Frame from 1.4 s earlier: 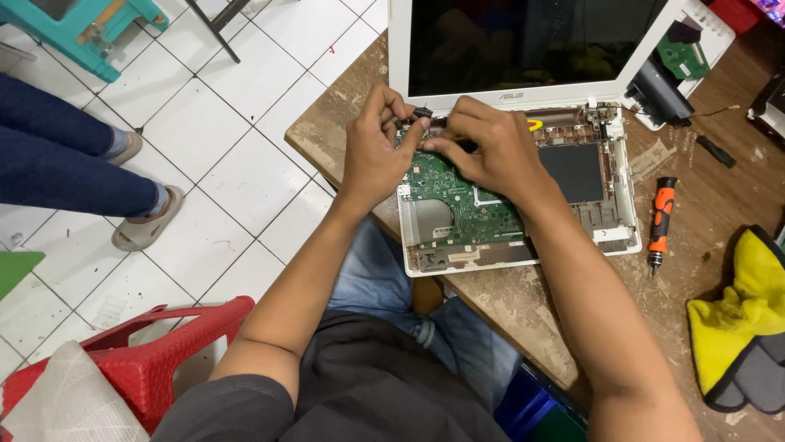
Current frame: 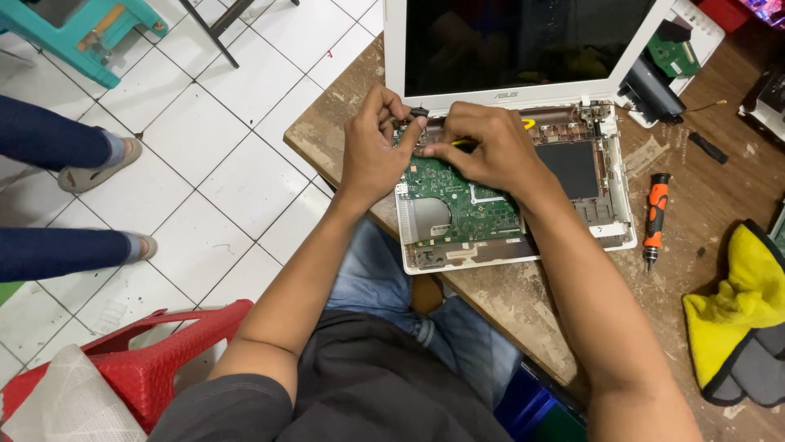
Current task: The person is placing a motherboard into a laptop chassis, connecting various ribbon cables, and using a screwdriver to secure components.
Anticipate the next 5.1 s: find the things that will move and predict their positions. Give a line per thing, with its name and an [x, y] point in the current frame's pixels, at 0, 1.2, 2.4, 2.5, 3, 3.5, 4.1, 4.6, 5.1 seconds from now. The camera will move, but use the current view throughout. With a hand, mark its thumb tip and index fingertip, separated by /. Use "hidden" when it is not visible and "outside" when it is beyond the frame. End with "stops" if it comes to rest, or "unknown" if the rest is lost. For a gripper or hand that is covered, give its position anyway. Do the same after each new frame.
left hand: [419, 121]/[400, 117] [414, 122]/[422, 124] [389, 131]/[426, 103] [389, 131]/[426, 103] [391, 132]/[425, 104] [393, 133]/[424, 105] stops

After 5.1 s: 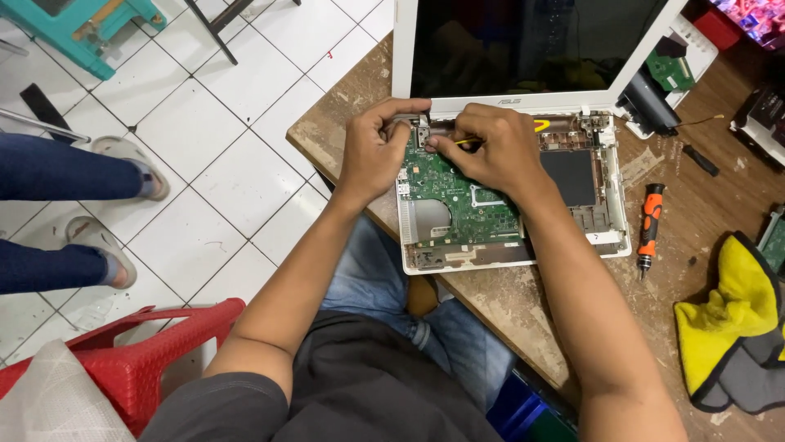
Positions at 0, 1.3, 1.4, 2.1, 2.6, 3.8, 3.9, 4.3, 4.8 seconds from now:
left hand: [401, 129]/[430, 111] [402, 126]/[430, 105] [401, 127]/[431, 107] [404, 131]/[432, 111] [403, 127]/[432, 109] [425, 129]/[409, 134] [423, 132]/[409, 132] [422, 135]/[413, 129] [424, 134]/[412, 126]
right hand: [430, 141]/[461, 148] [423, 147]/[453, 150] [428, 148]/[458, 149] [425, 148]/[454, 150] [425, 145]/[452, 151] [447, 113]/[453, 116] [450, 115]/[452, 120] [445, 118]/[449, 125] [444, 119]/[455, 127]

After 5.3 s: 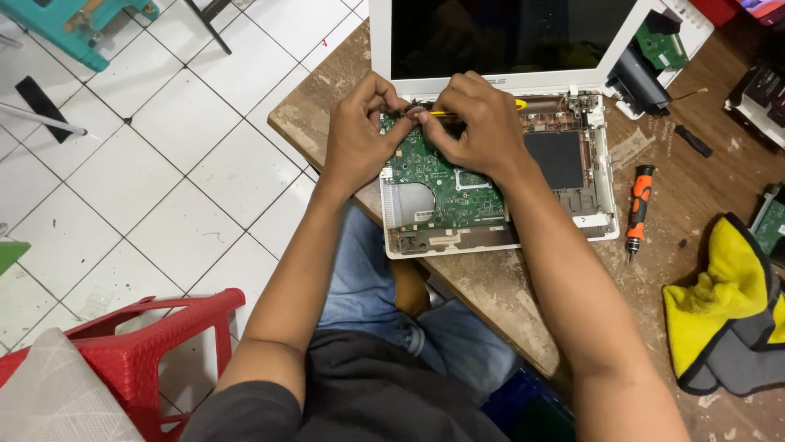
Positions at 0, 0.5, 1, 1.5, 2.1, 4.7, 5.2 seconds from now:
right hand: [426, 112]/[445, 118] [418, 117]/[432, 120] [422, 105]/[429, 110] [417, 107]/[432, 114] [423, 97]/[434, 107] [429, 91]/[439, 105] [437, 94]/[445, 102]

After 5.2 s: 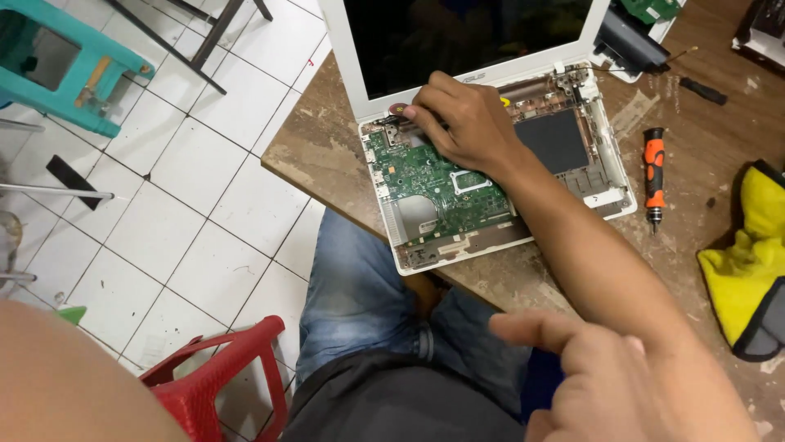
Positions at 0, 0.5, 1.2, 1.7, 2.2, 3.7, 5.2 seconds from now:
left hand: [399, 174]/[415, 156] [381, 157]/[403, 136] unknown
right hand: [410, 108]/[421, 113] [409, 106]/[420, 112] [404, 109]/[416, 114] [406, 110]/[416, 114] [408, 111]/[418, 110] [405, 121]/[416, 125] [398, 130]/[417, 131]

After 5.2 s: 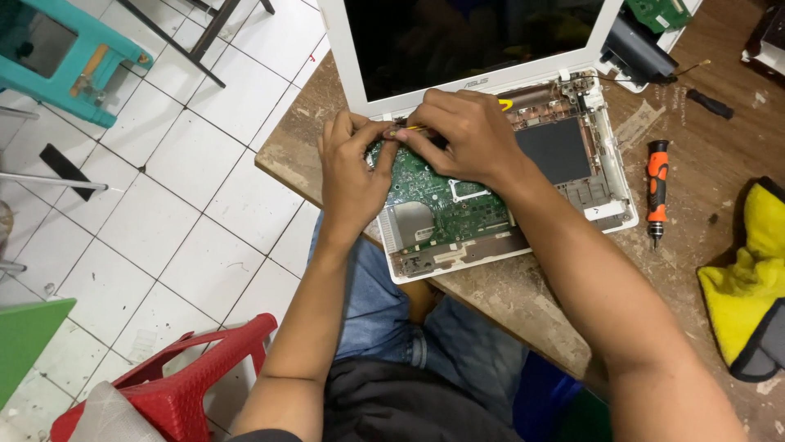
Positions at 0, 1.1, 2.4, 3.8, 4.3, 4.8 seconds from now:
open white ASUS laptop: [482, 119] [482, 119] [482, 119] [521, 127] [560, 146] [504, 150]
yellow tweezers: [462, 118] [463, 103] [462, 91] [504, 113] [532, 133] [485, 147]
left hand: [397, 139]/[392, 126] [392, 131]/[395, 128] [393, 130]/[391, 128] [422, 124]/[426, 122] [452, 133]/[454, 134] [416, 163]/[411, 163]
right hand: [397, 129]/[416, 130] [391, 131]/[424, 125] [389, 127]/[423, 118] [437, 111]/[460, 122] [474, 132]/[491, 138] [427, 171]/[442, 171]

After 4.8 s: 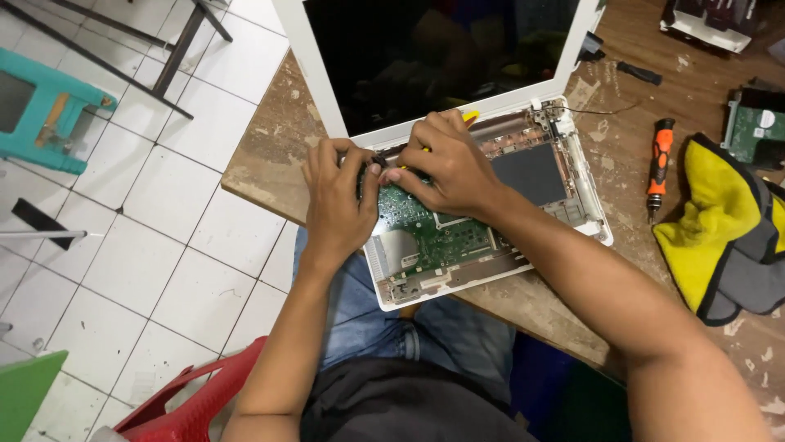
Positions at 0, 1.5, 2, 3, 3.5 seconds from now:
yellow tweezers: [439, 141] [473, 125] [462, 129] [447, 151] [441, 153]
left hand: [376, 165]/[373, 165] [388, 160]/[390, 161] [385, 159]/[387, 159] [361, 155]/[361, 152] [360, 156]/[358, 155]
right hand: [388, 171]/[403, 169] [407, 138]/[424, 141] [397, 153]/[414, 152] [396, 170]/[395, 169] [389, 171]/[390, 171]

